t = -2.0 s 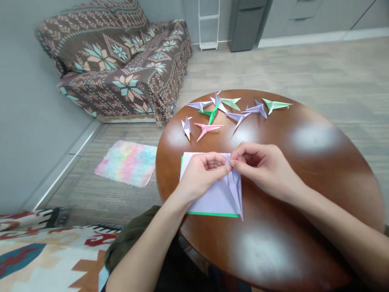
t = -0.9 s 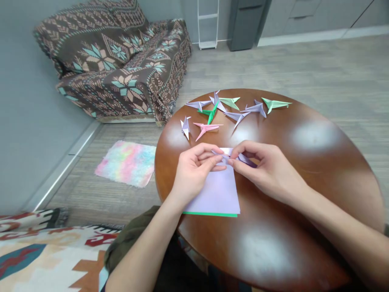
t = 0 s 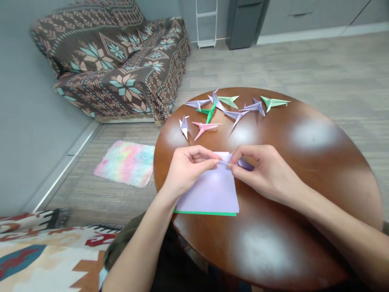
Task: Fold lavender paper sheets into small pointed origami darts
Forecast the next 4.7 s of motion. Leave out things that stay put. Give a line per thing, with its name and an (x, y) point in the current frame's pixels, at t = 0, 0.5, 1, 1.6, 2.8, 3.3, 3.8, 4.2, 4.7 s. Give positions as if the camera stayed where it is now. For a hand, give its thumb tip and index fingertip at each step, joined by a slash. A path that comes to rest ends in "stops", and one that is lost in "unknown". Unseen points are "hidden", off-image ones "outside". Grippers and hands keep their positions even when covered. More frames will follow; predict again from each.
lavender paper being folded: (233, 161) (233, 160) (233, 156) (234, 159) (228, 154) (214, 138) (230, 143) (232, 143) (229, 144)
left hand: (224, 162)/(217, 161) (225, 162)/(211, 158) (224, 158)/(217, 155) (227, 161)/(223, 161) (211, 153)/(209, 147) (213, 147)/(209, 151) (226, 157)/(220, 163) (235, 167)/(226, 167) (233, 166)/(225, 169)
right hand: (233, 167)/(233, 171) (228, 165)/(225, 158) (231, 160)/(229, 159) (229, 162)/(227, 166) (226, 166)/(228, 158) (235, 145)/(244, 130) (219, 163)/(227, 166) (221, 163)/(235, 169) (230, 147)/(237, 172)

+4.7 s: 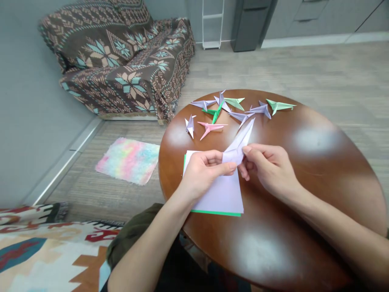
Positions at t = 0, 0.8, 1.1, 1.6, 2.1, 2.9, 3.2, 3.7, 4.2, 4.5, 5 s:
lavender paper being folded: (239, 144) (228, 157) (228, 155) (232, 157) (232, 159) (232, 170) (232, 171) (232, 164) (232, 162) (231, 162) (229, 160)
left hand: (243, 166)/(234, 168) (227, 160)/(221, 163) (234, 162)/(226, 164) (231, 164)/(230, 166) (210, 155)/(211, 155) (227, 180)/(231, 162) (219, 179)/(223, 160) (216, 162)/(211, 151) (236, 169)/(231, 170) (232, 169)/(228, 169) (233, 158)/(225, 162)
right hand: (240, 147)/(246, 172) (237, 151)/(246, 142) (227, 164)/(231, 158) (234, 170)/(244, 158) (238, 174)/(247, 160) (233, 179)/(233, 167) (236, 181)/(236, 170) (236, 176)/(236, 162) (234, 176)/(235, 161) (235, 176)/(237, 161) (229, 167)/(235, 169)

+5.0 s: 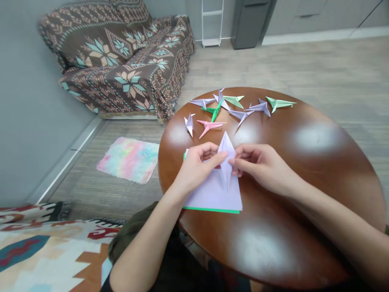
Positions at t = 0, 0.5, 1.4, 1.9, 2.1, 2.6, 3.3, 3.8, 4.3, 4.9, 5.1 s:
lavender paper being folded: (227, 158) (231, 163) (225, 138) (221, 147) (224, 145) (227, 145) (226, 146) stops
left hand: (231, 156)/(223, 160) (228, 169)/(224, 172) (219, 143)/(201, 120) (217, 145)/(217, 147) (227, 153)/(221, 145) (227, 152)/(221, 138) (233, 160)/(227, 153) (233, 156)/(227, 156) (230, 153)/(223, 155) (230, 155)/(223, 159) (230, 155)/(221, 158)
right hand: (227, 165)/(234, 167) (229, 162)/(233, 165) (241, 140)/(243, 144) (236, 149)/(239, 147) (241, 147)/(240, 143) (231, 158)/(230, 150) (228, 162)/(234, 156) (233, 159)/(238, 161) (233, 158)/(240, 160) (232, 161)/(245, 162) (232, 161)/(248, 162)

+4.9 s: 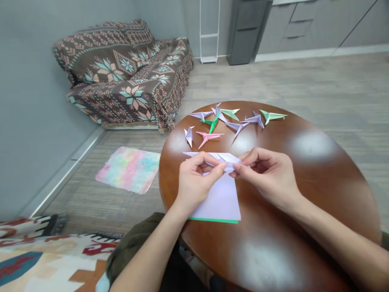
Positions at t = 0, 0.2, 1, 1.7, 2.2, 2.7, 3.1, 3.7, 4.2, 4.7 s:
left hand: (227, 165)/(221, 169) (227, 165)/(219, 168) (226, 165)/(229, 160) (227, 164)/(222, 167) (229, 166)/(223, 168) (227, 162)/(220, 163) stops
right hand: (229, 171)/(241, 172) (229, 171)/(243, 172) (233, 167)/(232, 168) (231, 167)/(231, 170) (233, 166)/(234, 175) (233, 164)/(234, 169) (234, 164)/(234, 172) (237, 159)/(234, 169) (233, 164)/(235, 172) (233, 165)/(234, 173)

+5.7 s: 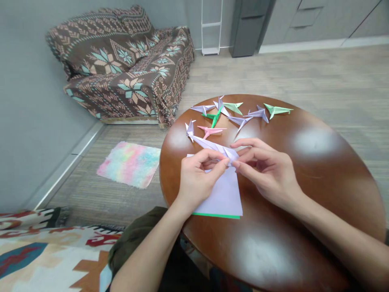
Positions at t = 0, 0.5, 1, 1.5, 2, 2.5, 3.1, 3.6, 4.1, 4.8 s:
lavender paper being folded: (222, 151) (221, 148) (220, 149) (221, 150) (226, 152) (225, 153) (225, 161) (227, 157) (218, 156) (214, 156)
left hand: (231, 161)/(226, 163) (231, 159)/(225, 159) (234, 159)/(220, 157) (231, 155)/(204, 127) (229, 155)/(226, 170) (225, 154)/(219, 169) (230, 172)/(229, 171) (221, 166)/(225, 168) (229, 160)/(219, 171) (231, 157)/(227, 157)
right hand: (234, 163)/(236, 171) (233, 162)/(234, 165) (232, 164)/(236, 166) (230, 164)/(236, 155) (227, 166)/(234, 173) (228, 169)/(235, 175) (233, 173)/(235, 179) (232, 170)/(234, 176) (230, 173)/(235, 177) (237, 161)/(242, 160)

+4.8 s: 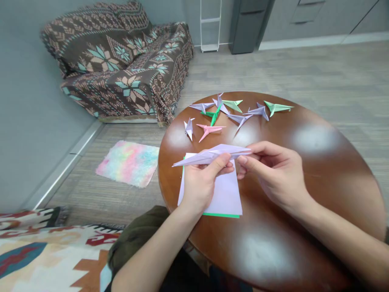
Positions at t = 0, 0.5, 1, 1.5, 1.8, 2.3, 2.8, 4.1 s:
lavender paper being folded: (213, 154) (216, 158) (213, 155) (203, 149) (208, 148) (221, 143) (221, 143) (215, 160)
left hand: (231, 155)/(227, 156) (237, 158)/(234, 166) (236, 160)/(230, 166) (222, 155)/(215, 160) (228, 161)/(221, 160) (237, 163)/(227, 168) (237, 162)/(224, 170) (234, 172)/(234, 158)
right hand: (237, 159)/(242, 158) (234, 163)/(240, 161) (233, 169)/(235, 170) (240, 157)/(241, 161) (233, 171)/(234, 175) (228, 177)/(231, 183) (222, 182)/(231, 184) (243, 150)/(245, 154)

